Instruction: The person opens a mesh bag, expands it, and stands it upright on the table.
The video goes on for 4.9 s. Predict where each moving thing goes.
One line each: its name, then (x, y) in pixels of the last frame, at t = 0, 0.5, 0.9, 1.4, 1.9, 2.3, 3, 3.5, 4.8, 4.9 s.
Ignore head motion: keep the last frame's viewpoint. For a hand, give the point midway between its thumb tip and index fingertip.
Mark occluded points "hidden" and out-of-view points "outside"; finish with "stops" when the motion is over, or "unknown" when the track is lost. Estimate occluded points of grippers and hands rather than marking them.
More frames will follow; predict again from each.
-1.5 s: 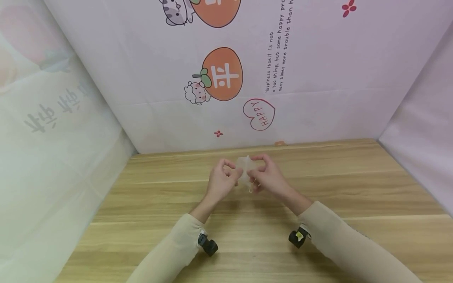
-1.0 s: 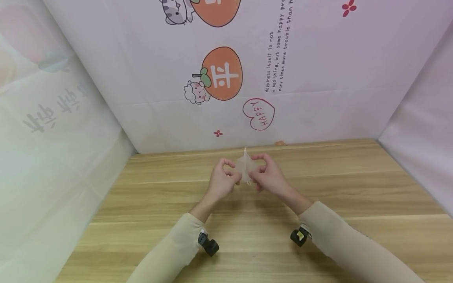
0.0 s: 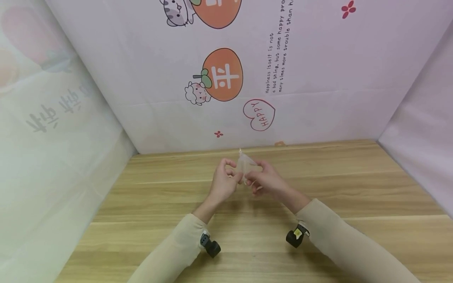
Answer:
small white mesh drawstring bag: (246, 166) (246, 164) (247, 166) (247, 167) (245, 172) (244, 175) (245, 178) (243, 174) (239, 153) (239, 154)
left hand: (244, 170) (245, 169) (244, 170) (245, 170) (245, 169) (241, 168) (243, 170) (241, 167) (231, 154) (232, 155)
right hand: (252, 169) (253, 172) (252, 174) (256, 171) (256, 168) (257, 167) (254, 164) (253, 161) (256, 161) (257, 160)

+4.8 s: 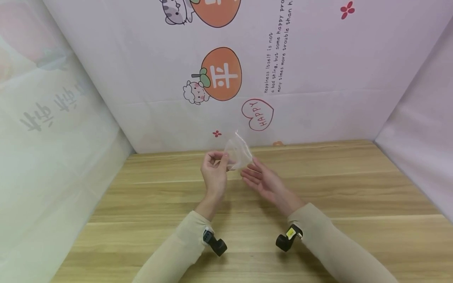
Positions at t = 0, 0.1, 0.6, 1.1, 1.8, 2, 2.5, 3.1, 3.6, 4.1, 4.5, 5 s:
small white mesh drawstring bag: (238, 153) (238, 153) (239, 155) (242, 160) (246, 170) (247, 172) (248, 173) (248, 176) stops
left hand: (230, 153) (231, 154) (231, 157) (233, 171) (235, 159) (238, 158) (238, 159) (239, 163) (239, 168) stops
right hand: (255, 161) (255, 160) (257, 159) (264, 152) (261, 155) (261, 158) (264, 157) (263, 162) (262, 170) stops

